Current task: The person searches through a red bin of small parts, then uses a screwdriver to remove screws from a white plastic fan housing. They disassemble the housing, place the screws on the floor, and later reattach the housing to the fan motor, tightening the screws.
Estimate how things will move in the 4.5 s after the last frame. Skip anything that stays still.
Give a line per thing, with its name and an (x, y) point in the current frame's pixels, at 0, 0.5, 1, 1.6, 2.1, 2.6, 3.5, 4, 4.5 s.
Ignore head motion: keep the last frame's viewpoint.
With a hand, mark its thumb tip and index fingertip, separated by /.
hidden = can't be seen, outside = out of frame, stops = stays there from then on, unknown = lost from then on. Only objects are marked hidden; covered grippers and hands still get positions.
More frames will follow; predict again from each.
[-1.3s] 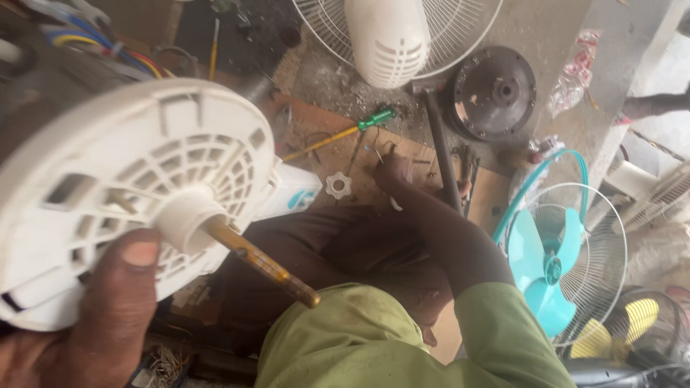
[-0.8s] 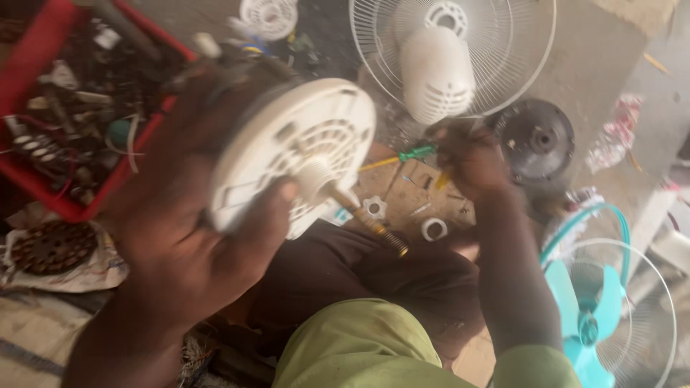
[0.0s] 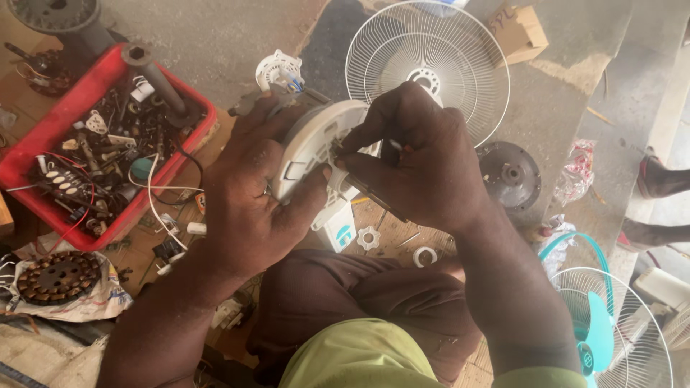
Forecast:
fan motor with white plastic housing: (310, 151) (309, 149) (325, 144) (329, 143) (330, 142) (334, 142) (347, 144) stops
yellow-handled screwdriver: (386, 151) (391, 169) (396, 183) (420, 154) (416, 160) (406, 152) (412, 155) stops
left hand: (320, 171)/(303, 160) (317, 169)/(308, 116) (332, 154)/(322, 114) (332, 144)/(323, 119) (337, 145)/(321, 129) (341, 145)/(326, 127) (355, 151)/(345, 126) (352, 151)/(337, 133) (352, 152)/(335, 124)
right hand: (346, 159)/(375, 131) (330, 146)/(365, 97) (358, 149)/(384, 120) (426, 171)/(430, 146) (415, 173)/(416, 152) (414, 159)/(416, 142) (427, 162)/(430, 148) (426, 156)/(427, 166) (419, 165)/(417, 164)

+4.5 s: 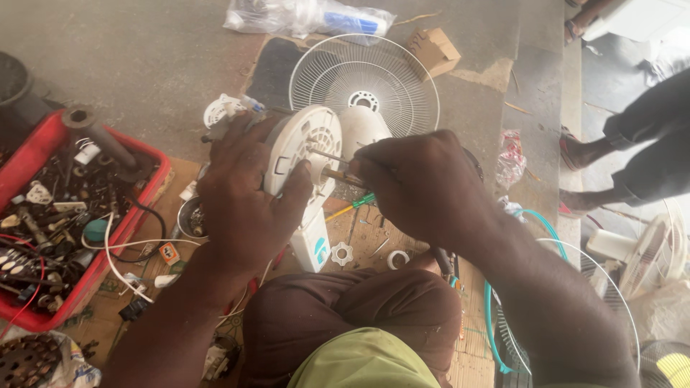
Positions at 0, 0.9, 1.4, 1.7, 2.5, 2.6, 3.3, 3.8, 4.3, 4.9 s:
fan motor with white plastic housing: (298, 158) (299, 159) (304, 160) (309, 162) (317, 165) (319, 165) (331, 159) (322, 156) stops
yellow-handled screwdriver: (354, 163) (357, 170) (363, 171) (358, 170) (374, 170) (364, 173) (371, 174) (377, 165) (375, 165) (385, 169)
left hand: (303, 167)/(283, 145) (304, 168)/(286, 147) (305, 174)/(289, 155) (310, 174)/(294, 158) (321, 176)/(305, 157) (324, 181)/(323, 162) (335, 175)/(321, 134) (326, 171)/(313, 152) (328, 170)/(316, 147) (329, 167)/(319, 139)
right hand: (362, 167)/(361, 167) (355, 180)/(355, 156) (358, 181)/(357, 158) (366, 175)/(362, 166) (371, 174)/(368, 166) (366, 173)/(364, 172) (380, 180)/(369, 172) (380, 171)/(377, 173) (372, 177)/(376, 170) (380, 180)/(376, 160)

